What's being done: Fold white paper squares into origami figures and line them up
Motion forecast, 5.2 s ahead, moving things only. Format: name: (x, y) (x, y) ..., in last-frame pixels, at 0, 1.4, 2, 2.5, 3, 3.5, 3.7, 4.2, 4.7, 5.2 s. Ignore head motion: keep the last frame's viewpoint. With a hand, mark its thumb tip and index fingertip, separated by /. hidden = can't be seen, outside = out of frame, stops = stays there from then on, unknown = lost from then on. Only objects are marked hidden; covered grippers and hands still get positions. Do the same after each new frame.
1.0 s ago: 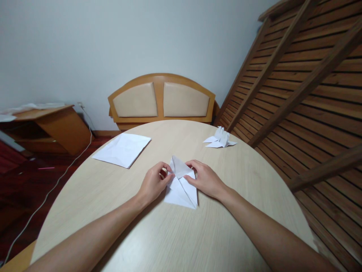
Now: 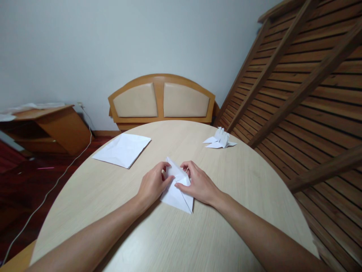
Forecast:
partly folded white origami paper: (176, 186) (176, 176) (178, 172) (178, 170) (180, 170) (181, 168) (180, 168) (185, 172) (181, 171) (179, 171)
left hand: (171, 176)/(169, 167) (166, 174)/(166, 164) (173, 183)/(178, 171) (173, 182)/(177, 172) (171, 175)/(174, 175) (170, 170)/(170, 167) (169, 169)/(167, 162) (173, 180)/(180, 169) (175, 183)/(178, 176) (177, 187)/(176, 176)
right hand: (177, 184)/(180, 169) (186, 182)/(175, 176) (185, 185)/(180, 176) (183, 178)/(178, 176) (187, 171)/(186, 173) (187, 170)/(187, 171) (188, 166)/(186, 162) (191, 163)/(189, 157) (191, 163)/(189, 163) (191, 175)/(188, 171)

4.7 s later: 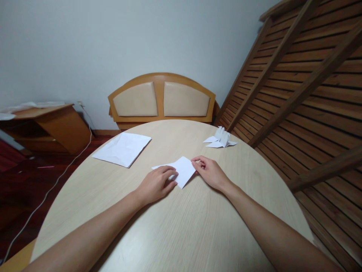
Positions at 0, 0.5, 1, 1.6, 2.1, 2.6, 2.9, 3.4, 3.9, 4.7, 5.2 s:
left hand: (175, 182)/(179, 175) (178, 187)/(177, 175) (178, 187)/(177, 175) (174, 176)/(174, 176) (172, 176)/(176, 174) (172, 176)/(175, 173) (171, 175)/(175, 172) (173, 179)/(181, 181) (180, 187)/(182, 181) (178, 189)/(181, 182) (178, 187)/(186, 180)
right hand: (192, 162)/(190, 163) (192, 175)/(188, 171) (191, 173)/(188, 172) (187, 174)/(188, 176) (180, 189)/(174, 174) (190, 196)/(186, 168) (192, 191)/(189, 167) (191, 172)/(188, 166) (190, 171)/(188, 169) (194, 173)/(192, 174) (194, 183)/(186, 180)

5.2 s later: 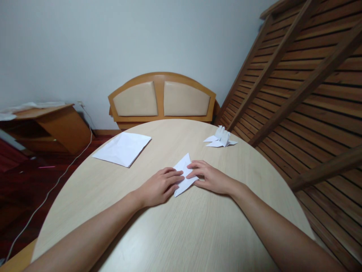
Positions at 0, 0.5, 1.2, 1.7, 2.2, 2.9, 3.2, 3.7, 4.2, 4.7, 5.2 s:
left hand: (178, 187)/(186, 179) (174, 197)/(185, 176) (177, 191)/(189, 181) (178, 191)/(187, 179) (177, 192)/(187, 181) (180, 194)/(189, 183) (179, 194)/(187, 178) (178, 184)/(177, 161) (177, 180)/(177, 163) (174, 180)/(178, 170) (174, 185)/(180, 179)
right hand: (194, 183)/(186, 180) (188, 176)/(190, 176) (187, 175)/(184, 168) (182, 187)/(181, 163) (187, 169)/(187, 165) (186, 168)/(188, 167) (186, 167)/(184, 169) (186, 172)/(183, 172) (190, 176)/(186, 171) (191, 173)/(192, 176) (191, 171)/(192, 175)

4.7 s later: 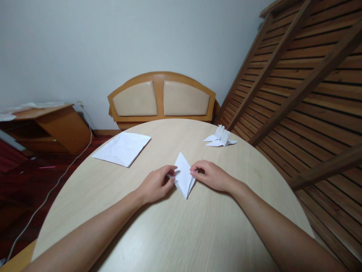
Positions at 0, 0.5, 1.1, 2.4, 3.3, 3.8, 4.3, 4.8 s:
partly folded white origami paper: (184, 175) (184, 176) (183, 177) (181, 180) (179, 187) (178, 187) (179, 186) (177, 180)
left hand: (174, 179)/(178, 169) (173, 184)/(179, 179) (173, 174)/(174, 175) (171, 168)/(170, 168) (174, 167)/(175, 170) (172, 164)/(172, 167) (172, 167)/(173, 167) (172, 170)/(169, 164)
right hand: (191, 173)/(191, 175) (191, 171)/(191, 175) (189, 180)/(187, 174) (186, 168)/(190, 173) (183, 172)/(186, 176) (181, 173)/(185, 177) (182, 172)/(181, 165) (181, 177)/(175, 170)

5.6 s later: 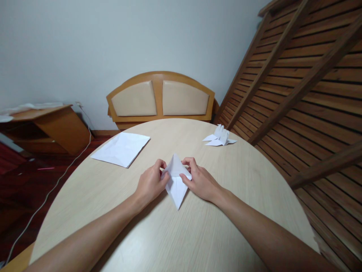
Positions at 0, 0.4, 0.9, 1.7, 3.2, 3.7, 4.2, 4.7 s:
partly folded white origami paper: (176, 181) (175, 183) (179, 183) (183, 183) (180, 174) (172, 172) (175, 170) (175, 169)
left hand: (165, 174)/(166, 170) (166, 173)/(165, 167) (171, 173)/(169, 173) (173, 173)/(176, 173) (175, 181)/(180, 171) (168, 178)/(165, 164) (170, 179)/(174, 167) (169, 173)/(172, 171)
right hand: (182, 175)/(182, 164) (181, 177)/(180, 167) (182, 174)/(182, 166) (184, 168)/(186, 166) (184, 176)/(179, 173) (173, 195)/(173, 169) (177, 180)/(172, 167) (179, 170)/(178, 171)

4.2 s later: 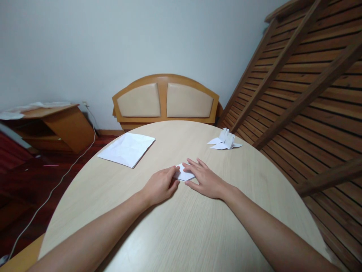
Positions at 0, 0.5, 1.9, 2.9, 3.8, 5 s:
left hand: (178, 181)/(182, 170) (177, 175)/(180, 173) (183, 188)/(185, 171) (184, 190)/(189, 175) (180, 187)/(185, 176) (178, 176)/(182, 175)
right hand: (186, 183)/(180, 169) (188, 173)/(186, 174) (187, 186)/(187, 166) (186, 179)/(181, 170) (194, 179)/(185, 172) (196, 169)/(191, 170)

